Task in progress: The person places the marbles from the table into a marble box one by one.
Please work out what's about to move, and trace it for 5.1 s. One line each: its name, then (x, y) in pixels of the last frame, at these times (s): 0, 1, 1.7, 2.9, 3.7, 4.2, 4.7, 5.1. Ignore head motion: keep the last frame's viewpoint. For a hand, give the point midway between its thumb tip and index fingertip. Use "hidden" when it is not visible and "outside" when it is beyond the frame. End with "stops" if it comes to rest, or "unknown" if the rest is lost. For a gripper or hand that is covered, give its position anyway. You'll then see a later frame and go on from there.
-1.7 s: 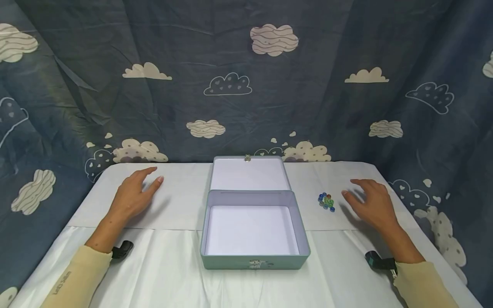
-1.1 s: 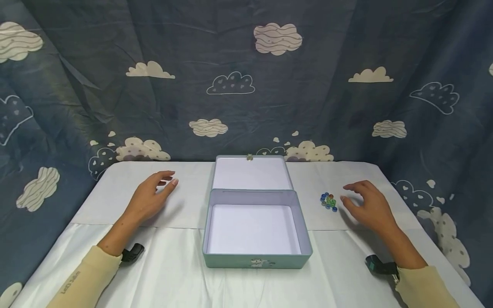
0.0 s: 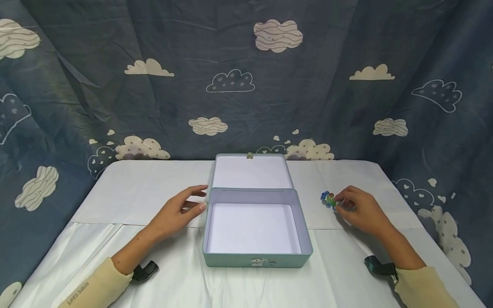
dark blue marble: (335, 209) (334, 207) (330, 203) (308, 208) (301, 211) (227, 227) stops
right hand: (341, 204) (341, 208) (338, 204) (317, 209) (310, 212) (310, 212) (319, 206) (333, 199)

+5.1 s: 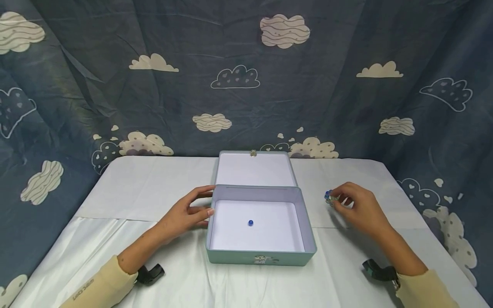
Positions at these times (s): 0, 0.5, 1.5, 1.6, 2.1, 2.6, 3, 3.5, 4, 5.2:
green marble: hidden (336, 202) (340, 205) (339, 205) (331, 203) (322, 204) (309, 207) (305, 208) (223, 216) (223, 216)
right hand: (338, 198) (345, 201) (347, 206) (346, 206) (338, 203) (330, 204) (318, 206) (314, 207) (314, 208) (338, 201)

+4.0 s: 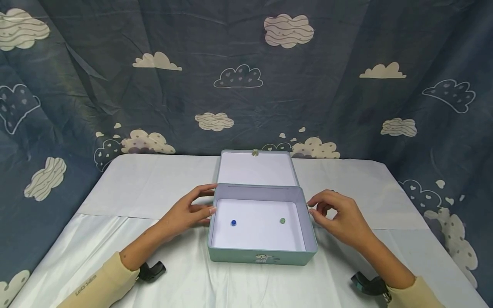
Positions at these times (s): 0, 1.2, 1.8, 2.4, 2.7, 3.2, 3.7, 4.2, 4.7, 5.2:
light blue marble: (333, 204) (333, 204) (333, 204) (331, 205) (327, 203) (320, 205) (313, 206) (308, 208) (232, 243) (232, 243)
right hand: (316, 208) (339, 201) (340, 206) (338, 205) (335, 204) (326, 204) (319, 206) (315, 209) (315, 209) (328, 200)

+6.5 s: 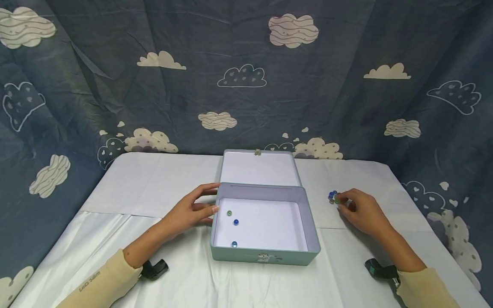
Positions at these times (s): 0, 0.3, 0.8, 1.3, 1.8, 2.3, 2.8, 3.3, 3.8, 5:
yellow-green marble: (337, 201) (338, 203) (333, 203) (325, 204) (317, 205) (309, 208) (244, 221) stops
right hand: (344, 202) (345, 205) (341, 204) (332, 204) (324, 205) (318, 209) (319, 208) (330, 200) (343, 197) (349, 205)

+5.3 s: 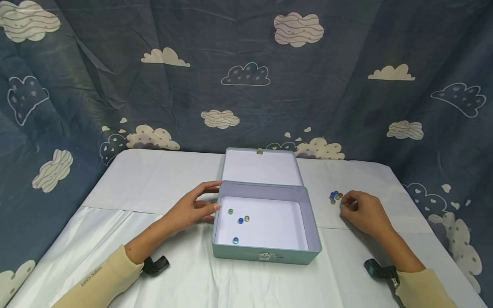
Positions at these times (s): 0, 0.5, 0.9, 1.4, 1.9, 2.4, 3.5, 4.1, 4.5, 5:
green marble: (341, 204) (333, 202) (325, 204) (317, 208) (314, 210) (262, 210) stops
right hand: (349, 205) (339, 203) (332, 203) (325, 207) (322, 209) (322, 209) (343, 197) (340, 203) (340, 206) (340, 207)

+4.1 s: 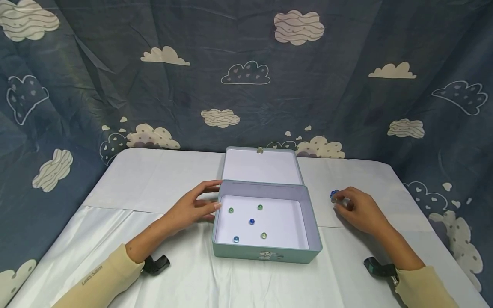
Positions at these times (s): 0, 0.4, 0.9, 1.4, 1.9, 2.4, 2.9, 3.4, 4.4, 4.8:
gray-brown marble: (333, 201) (334, 203) (333, 205) (326, 205) (319, 207) (314, 210) (241, 235) stops
right hand: (341, 202) (341, 205) (340, 206) (334, 205) (326, 208) (322, 211) (321, 211) (325, 207) (346, 197) (348, 199)

